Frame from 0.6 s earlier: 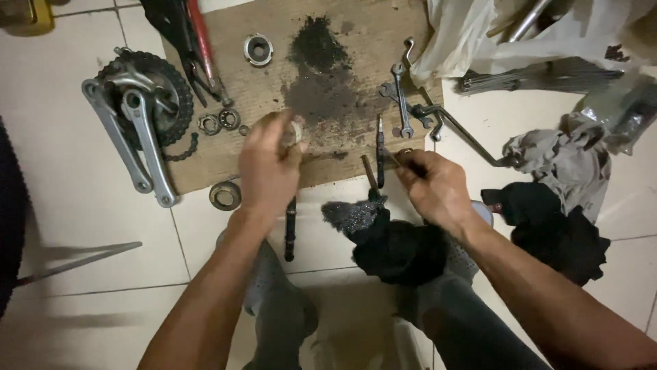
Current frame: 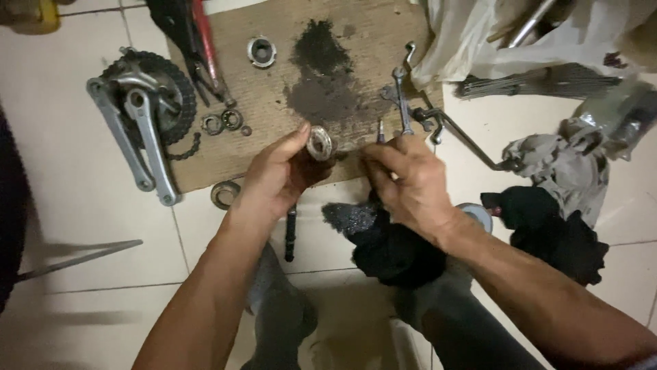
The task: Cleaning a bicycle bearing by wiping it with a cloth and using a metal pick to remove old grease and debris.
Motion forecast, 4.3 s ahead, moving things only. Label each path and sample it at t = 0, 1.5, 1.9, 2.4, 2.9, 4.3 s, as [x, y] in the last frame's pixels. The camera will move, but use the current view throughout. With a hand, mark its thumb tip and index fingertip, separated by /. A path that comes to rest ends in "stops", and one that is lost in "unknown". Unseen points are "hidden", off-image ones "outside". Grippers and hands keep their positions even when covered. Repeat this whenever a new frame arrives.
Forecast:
round metal bearing cup: [319, 143] [337, 160] [332, 152] [342, 150] [349, 149] [355, 155]
steel wool scrubber: [350, 217] [355, 216] [368, 166] [374, 154] [383, 155] [384, 152]
orange-handled metal pick: [359, 151] [397, 112] [397, 112] [397, 112] hidden hidden
left hand: [309, 126]/[319, 129] [326, 154]/[333, 154] [325, 151]/[332, 123] [341, 159]/[343, 126] [340, 159]/[347, 130] [363, 167]/[370, 150]
right hand: [371, 161]/[365, 152] [360, 229]/[356, 208] [391, 179]/[379, 127] [374, 174]/[373, 127] [370, 149]/[363, 136] [370, 149]/[378, 141]

